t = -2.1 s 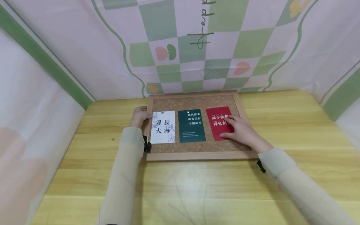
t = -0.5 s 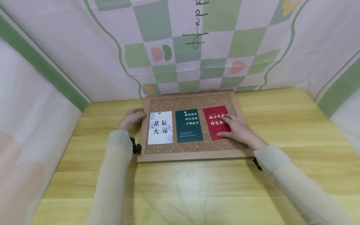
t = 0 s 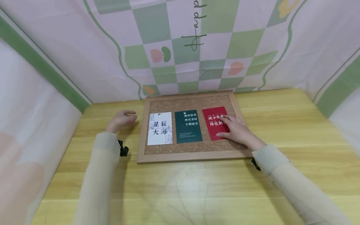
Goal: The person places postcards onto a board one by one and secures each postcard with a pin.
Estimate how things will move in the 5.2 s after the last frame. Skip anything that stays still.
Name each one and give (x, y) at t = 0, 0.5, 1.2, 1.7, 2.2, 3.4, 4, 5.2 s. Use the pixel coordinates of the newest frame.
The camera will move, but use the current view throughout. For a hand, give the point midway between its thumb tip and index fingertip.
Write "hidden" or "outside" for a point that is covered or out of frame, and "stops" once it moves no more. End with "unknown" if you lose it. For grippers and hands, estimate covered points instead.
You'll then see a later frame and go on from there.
small metal thumbtack: hidden hidden hidden hidden hidden (118, 131) (122, 130) (139, 117)
left hand: (143, 115) (128, 123) (120, 139) (118, 143) (119, 141) (125, 131) (129, 128) (147, 117)

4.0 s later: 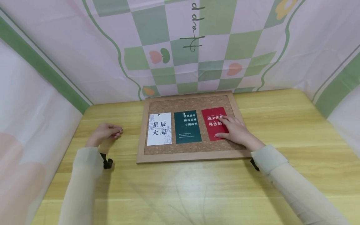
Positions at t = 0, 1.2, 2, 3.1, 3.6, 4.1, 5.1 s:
small metal thumbtack: (122, 130) (139, 117) (168, 111) (202, 107) (205, 106) (209, 107) (211, 110)
left hand: (129, 129) (147, 118) (175, 110) (209, 106) (213, 105) (216, 106) (218, 108)

